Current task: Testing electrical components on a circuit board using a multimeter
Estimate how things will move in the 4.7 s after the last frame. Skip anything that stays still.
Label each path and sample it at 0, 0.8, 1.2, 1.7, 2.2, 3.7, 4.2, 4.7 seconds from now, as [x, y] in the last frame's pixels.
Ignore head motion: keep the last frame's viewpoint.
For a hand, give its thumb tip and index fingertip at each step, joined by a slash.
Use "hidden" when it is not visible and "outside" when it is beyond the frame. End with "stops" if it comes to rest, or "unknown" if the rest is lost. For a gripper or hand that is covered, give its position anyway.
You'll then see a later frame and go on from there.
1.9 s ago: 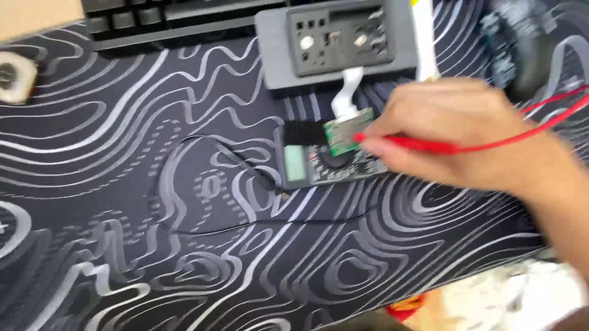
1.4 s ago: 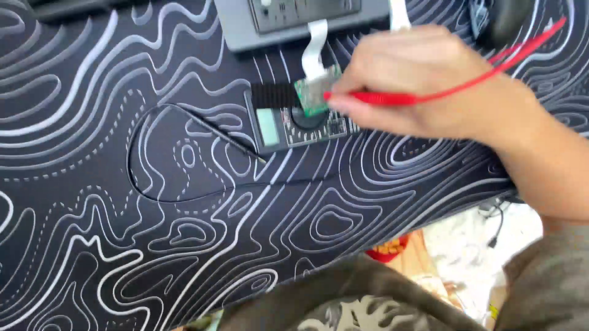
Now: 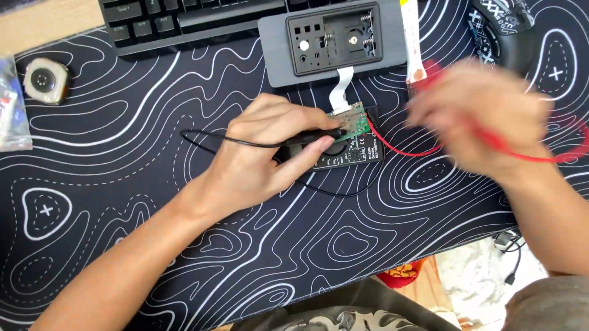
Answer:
red multimeter probe: [474, 127] [542, 12] [540, 11] [541, 12] [465, 92] [412, 116] [412, 111] [409, 118]
black multimeter probe: [311, 137] [312, 140] [312, 137] [311, 137] [311, 138] [303, 127] [313, 138] [304, 147]
left hand: [331, 142]/[333, 125] [328, 145]/[331, 124] [327, 143]/[329, 124] [327, 144]/[329, 124] [326, 144]/[329, 129] [316, 131]/[320, 121] [333, 147]/[338, 126] [334, 144]/[341, 126]
right hand: [436, 110]/[434, 100] [478, 28]/outside [478, 33]/outside [475, 37]/outside [443, 88]/[431, 63] [381, 121]/[377, 114] [379, 119]/[379, 112] [375, 128]/[375, 114]

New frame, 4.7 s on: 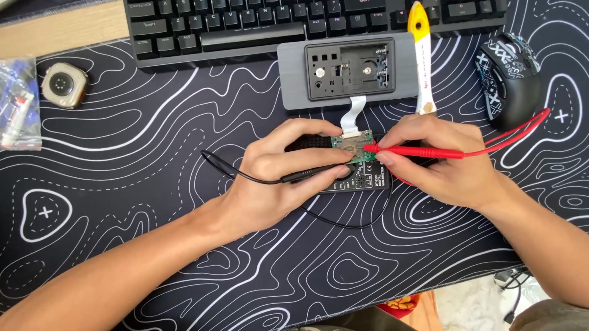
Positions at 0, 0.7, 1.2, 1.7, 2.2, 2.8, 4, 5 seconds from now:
red multimeter probe: [417, 152] [421, 152] [424, 149] [423, 149] [426, 149] stops
black multimeter probe: [311, 172] [311, 173] [306, 169] [306, 168] [309, 170] [315, 184] [311, 178] [311, 175]
right hand: [383, 159]/[384, 145] [384, 157]/[387, 143] [388, 152]/[389, 141] [388, 152]/[391, 140] [390, 150]/[394, 142] stops

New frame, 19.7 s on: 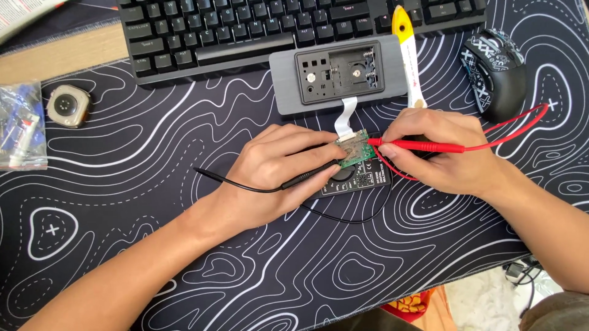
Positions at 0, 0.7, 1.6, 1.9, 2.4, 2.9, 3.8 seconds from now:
right hand: [384, 150]/[386, 140] [384, 151]/[387, 141] [383, 152]/[387, 141] [380, 152]/[381, 139] [388, 161]/[384, 143] [389, 154]/[385, 141] [390, 153]/[388, 142]

